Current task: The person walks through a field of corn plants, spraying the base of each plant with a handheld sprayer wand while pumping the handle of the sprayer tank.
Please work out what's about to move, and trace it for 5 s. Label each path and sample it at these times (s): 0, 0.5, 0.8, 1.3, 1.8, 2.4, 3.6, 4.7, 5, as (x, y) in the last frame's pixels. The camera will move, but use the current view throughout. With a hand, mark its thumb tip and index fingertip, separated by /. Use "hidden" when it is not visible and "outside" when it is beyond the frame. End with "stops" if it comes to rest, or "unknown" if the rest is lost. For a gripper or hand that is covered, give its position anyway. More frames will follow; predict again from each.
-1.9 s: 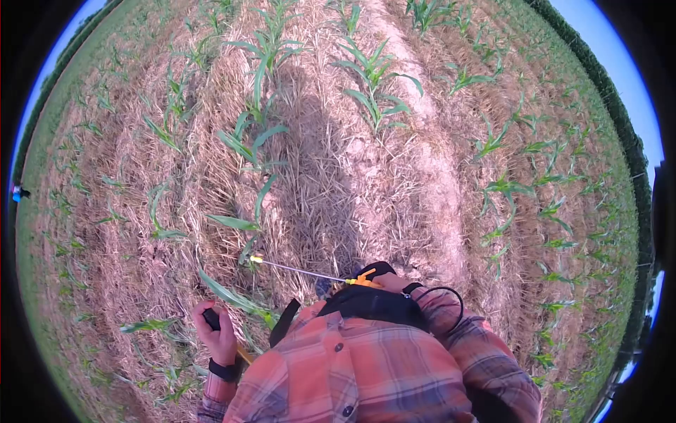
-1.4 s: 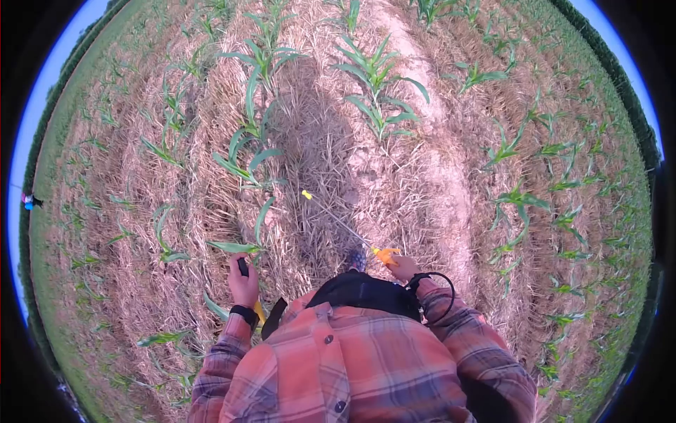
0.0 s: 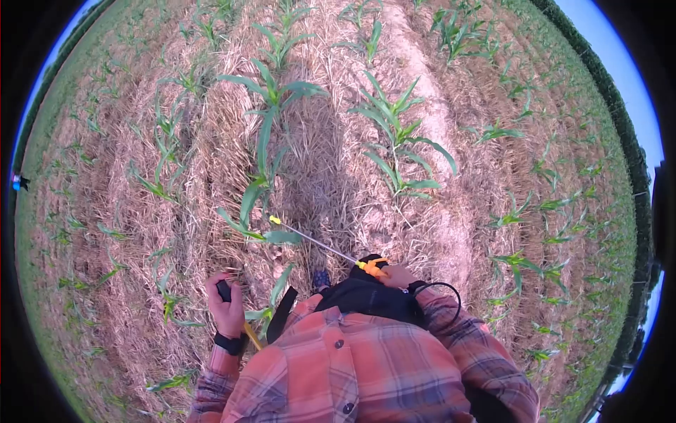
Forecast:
sprayer wand with orange grip and yellow nozzle: (330, 250) (350, 202) (387, 162) (428, 133) (355, 116) (346, 100) (382, 59) (359, 23) (387, 21)
yellow pump lever with black handle: (232, 307) (247, 225) (263, 183) (252, 137) (251, 105) (274, 67) (301, 20) outside outside
left hand: (235, 286)/(226, 277) (250, 207)/(246, 198) (268, 164)/(266, 155) (254, 124)/(251, 116) (257, 95)/(255, 89) (277, 60)/(276, 55) (304, 17)/(303, 14) outside outside
right hand: (376, 278)/(383, 276) (382, 233)/(387, 233) (408, 201)/(413, 204) (431, 171)/(430, 178) (376, 143)/(381, 151) (372, 118)/(377, 124) (396, 77)/(400, 82) (377, 32)/(380, 37) (394, 33)/(397, 37)

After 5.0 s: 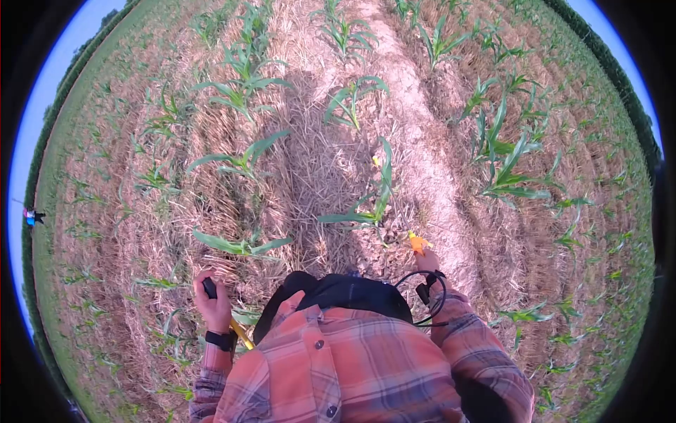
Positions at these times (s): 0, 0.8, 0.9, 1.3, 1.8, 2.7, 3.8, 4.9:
sprayer wand with orange grip and yellow nozzle: (400, 207) (330, 180) (306, 182) (282, 182) (343, 104) (327, 77) (357, 52) (286, 34)
yellow pump lever with black handle: (221, 304) (204, 211) (196, 202) (177, 187) (212, 113) (221, 73) (235, 38) (234, 9)
left hand: (220, 284)/(213, 276) (208, 196)/(204, 189) (199, 190)/(196, 182) (178, 176)/(175, 169) (216, 105)/(214, 99) (226, 68)/(225, 63) (238, 34)/(237, 32) (236, 9)/(235, 6)
right hand: (413, 254)/(417, 256) (354, 216)/(362, 220) (336, 207)/(345, 209) (323, 192)/(331, 193) (359, 130)/(365, 135) (341, 97)/(347, 102) (359, 68)/(363, 74) (308, 32)/(313, 36)

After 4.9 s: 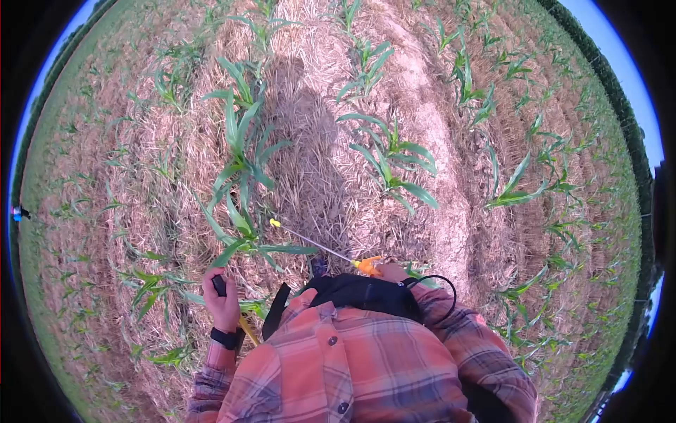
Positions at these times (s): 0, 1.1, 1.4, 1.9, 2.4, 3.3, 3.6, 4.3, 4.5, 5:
sprayer wand with orange grip and yellow nozzle: (326, 250) (424, 144) (433, 135) (331, 116) (302, 103) (410, 45) (366, 36) (299, 30) (322, 19) (386, 6)
yellow pump lever with black handle: (229, 301) (221, 187) (240, 159) (240, 102) (230, 79) (261, 15) (267, 15) outside outside outside
left hand: (229, 281)/(221, 273) (223, 166)/(217, 156) (241, 141)/(238, 133) (245, 91)/(244, 85) (235, 72)/(232, 66) (262, 13)/(260, 9) (271, 12)/(269, 9) outside outside outside
right hand: (371, 276)/(376, 273) (425, 184)/(425, 191) (430, 168)/(429, 174) (360, 140)/(367, 146) (341, 113)/(347, 117) (410, 64)/(410, 68) (375, 52)/(376, 57) (330, 31)/(334, 35) (344, 24)/(348, 28) (389, 16)/(389, 20)

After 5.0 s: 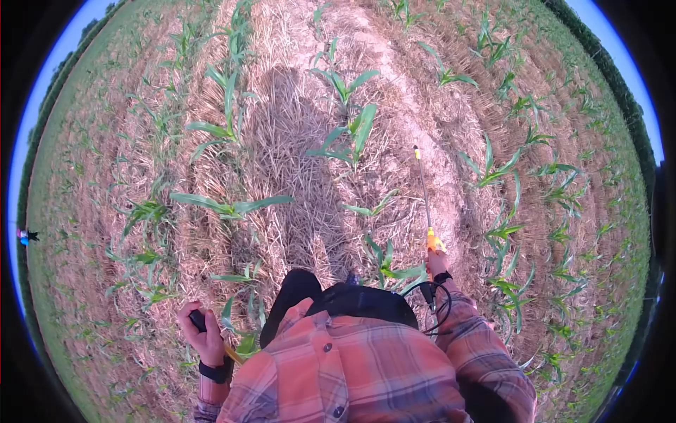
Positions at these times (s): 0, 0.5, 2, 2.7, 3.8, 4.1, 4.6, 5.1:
sprayer wand with orange grip and yellow nozzle: (426, 203) (378, 172) (407, 97) (314, 80) (322, 47) (362, 26) (322, 29) (260, 35)
yellow pump lever with black handle: (211, 333) (216, 236) (190, 110) (205, 88) (219, 36) (210, 15) (227, 22) (201, 14)
left hand: (208, 315)/(199, 307) (218, 218)/(214, 211) (191, 99)/(185, 95) (209, 81)/(207, 76) (222, 33)/(220, 30) (213, 13)/(208, 10) (230, 19)/(229, 17) (204, 13)/(201, 12)
right hand: (429, 249)/(428, 256) (390, 217)/(390, 223) (408, 131)/(407, 135) (337, 100)/(343, 105) (338, 62)/(341, 68) (363, 45)/(362, 48) (330, 42)/(331, 45) (287, 29)/(292, 32)

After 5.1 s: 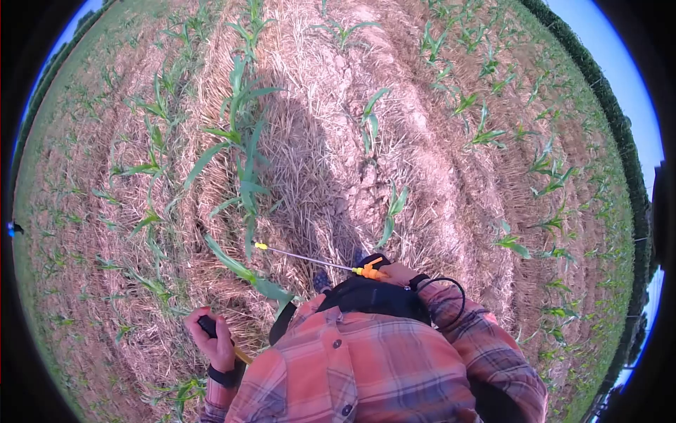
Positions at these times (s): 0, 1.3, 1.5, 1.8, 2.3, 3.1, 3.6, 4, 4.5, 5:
sprayer wand with orange grip and yellow nozzle: (321, 262) (453, 138) (417, 121) (350, 112) (307, 106) (388, 55) (375, 42) (303, 37) (277, 34) (322, 17)
yellow pump lever with black handle: (221, 338) (277, 155) (281, 135) (263, 113) (239, 76) (270, 32) (258, 24) (247, 27) (241, 16) outside
left hand: (220, 317)/(208, 309) (275, 138)/(270, 131) (283, 124)/(280, 117) (267, 104)/(263, 98) (241, 71)/(236, 66) (270, 30)/(267, 26) (260, 22)/(258, 20) (249, 25)/(247, 22) (243, 14)/(241, 13) outside
right hand: (378, 279)/(381, 275) (449, 169)/(448, 171) (424, 157)/(424, 159) (380, 138)/(384, 145) (351, 111)/(356, 114) (396, 74)/(396, 77) (379, 57)/(379, 60) (324, 43)/(329, 47) (307, 32)/(312, 35) (337, 25)/(340, 29)

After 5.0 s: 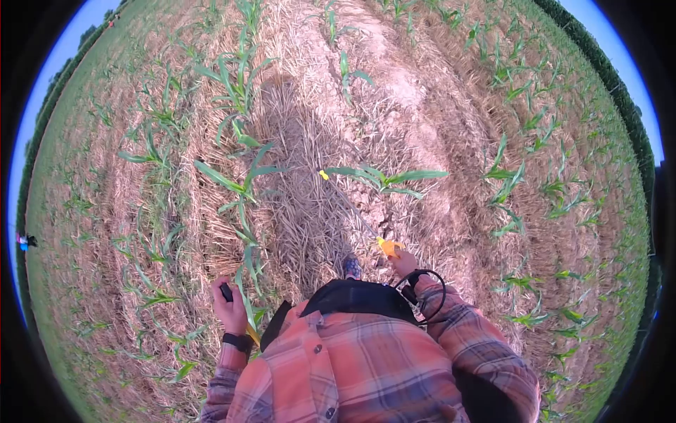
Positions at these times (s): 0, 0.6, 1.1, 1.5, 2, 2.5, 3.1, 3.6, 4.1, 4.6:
sprayer wand with orange grip and yellow nozzle: (359, 215) (448, 171) (369, 141) (289, 137) (307, 121) (374, 95) (381, 65) (300, 56) (296, 52) (345, 27)
yellow pump lever with black handle: (236, 307) (238, 246) (208, 193) (197, 169) (212, 113) (240, 74) (231, 61) (218, 48) (236, 23) (256, 8)
left hand: (234, 289)/(227, 281) (241, 228)/(232, 218) (211, 181)/(206, 172) (199, 156)/(195, 150) (214, 103)/(210, 96) (244, 67)/(241, 62) (234, 56)/(232, 52) (220, 46)/(219, 42) (237, 21)/(234, 18) (257, 6)/(255, 3)
right hand: (388, 256)/(391, 260) (444, 211)/(442, 214) (378, 182)/(379, 185) (322, 163)/(329, 170) (337, 141)/(343, 146) (386, 124)/(386, 129) (379, 87)/(379, 90) (318, 65)/(322, 70) (320, 54)/(324, 58) (353, 39)/(353, 43)

